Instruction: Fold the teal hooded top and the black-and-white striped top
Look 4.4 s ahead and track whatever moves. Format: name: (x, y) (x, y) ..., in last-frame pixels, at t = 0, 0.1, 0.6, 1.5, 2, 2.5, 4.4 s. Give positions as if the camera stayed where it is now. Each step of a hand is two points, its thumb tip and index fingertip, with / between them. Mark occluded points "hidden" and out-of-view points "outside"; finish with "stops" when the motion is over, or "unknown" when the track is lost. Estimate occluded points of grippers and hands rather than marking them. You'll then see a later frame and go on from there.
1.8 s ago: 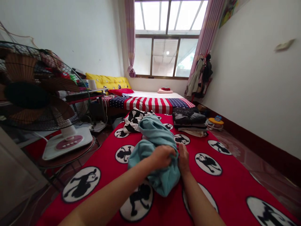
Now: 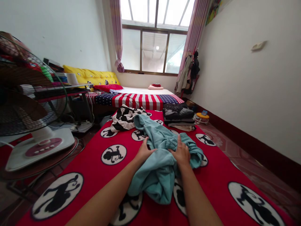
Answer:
teal hooded top: (162, 154) (164, 156) (155, 151) (151, 149) (149, 153) (148, 153) (155, 161)
left hand: (159, 150)/(152, 137) (164, 151)/(158, 140) (133, 134)/(131, 133) (131, 175)/(134, 162) (112, 165)/(118, 160) (143, 183)/(148, 168) (150, 154)/(147, 144)
right hand: (169, 149)/(177, 137) (170, 148)/(174, 141) (197, 142)/(196, 143) (180, 148)/(194, 142) (198, 144)/(202, 144) unknown

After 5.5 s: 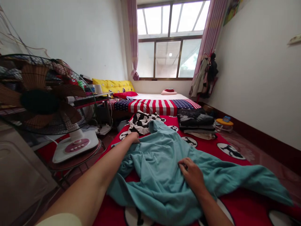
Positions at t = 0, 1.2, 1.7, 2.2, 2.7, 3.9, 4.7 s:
teal hooded top: (165, 164) (163, 168) (163, 167) (166, 173) (166, 170) stops
left hand: (141, 135)/(139, 135) (137, 143)/(133, 137) (129, 130)/(131, 125) (146, 153)/(148, 152) (145, 151)/(147, 152) stops
right hand: (181, 163)/(178, 165) (186, 147)/(189, 145) (198, 145)/(199, 145) (194, 149)/(191, 146) (194, 150)/(189, 147) stops

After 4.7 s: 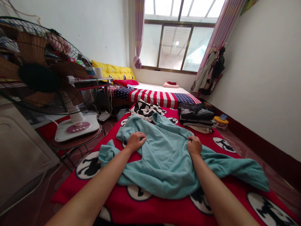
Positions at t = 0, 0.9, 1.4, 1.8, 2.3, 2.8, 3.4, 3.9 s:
teal hooded top: (165, 157) (161, 157) (167, 156) (179, 145) (176, 145) (173, 143) (175, 142) (168, 154)
left hand: (146, 138)/(147, 139) (147, 141)/(147, 140) (136, 139)/(139, 137) (130, 137)/(129, 129) (129, 143)/(128, 136) (128, 133)/(124, 130) (127, 132)/(125, 132) (108, 150)/(106, 150)
right hand: (191, 142)/(187, 139) (162, 144)/(157, 139) (131, 188)/(131, 186) unknown

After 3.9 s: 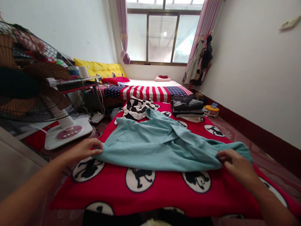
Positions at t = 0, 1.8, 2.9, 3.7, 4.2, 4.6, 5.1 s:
teal hooded top: (162, 146) (162, 152) (159, 150) (158, 145) (157, 144) (151, 143) (156, 154)
right hand: (225, 159)/(219, 155) (180, 128)/(182, 125) (183, 126)/(183, 125) (201, 151)/(200, 144) (204, 151)/(211, 150) (222, 132)/(226, 129) unknown

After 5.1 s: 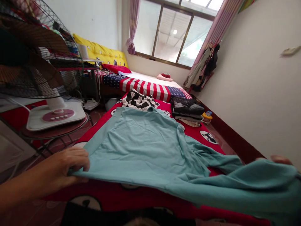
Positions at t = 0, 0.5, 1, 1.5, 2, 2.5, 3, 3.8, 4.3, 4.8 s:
teal hooded top: (153, 153) (156, 140) (155, 139) (157, 139) (157, 141) (159, 140) (156, 142) (158, 143) stops
left hand: (87, 175)/(80, 177) (119, 124)/(120, 121) (135, 158)/(137, 152) (134, 159)/(135, 156) (102, 133)/(98, 127) (106, 130)/(102, 133) (105, 138)/(99, 131) (111, 133)/(112, 127) (131, 148)/(133, 139) (157, 159)/(161, 149)

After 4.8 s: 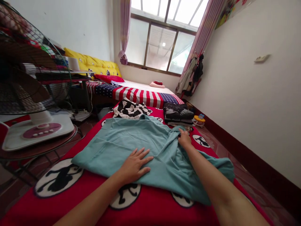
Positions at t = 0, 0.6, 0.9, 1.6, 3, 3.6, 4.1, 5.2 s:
teal hooded top: (150, 154) (150, 155) (150, 154) (144, 157) (148, 152) (144, 148) (147, 151) (151, 154)
left hand: (150, 170)/(154, 158) (149, 168)/(153, 157) (158, 167)/(164, 165) unknown
right hand: (180, 137)/(178, 130) (187, 122)/(187, 122) (185, 127)/(183, 126) (169, 125)/(163, 128) (202, 201)/(201, 196) (208, 188)/(209, 190) (192, 180)/(187, 174) (155, 165)/(157, 152)

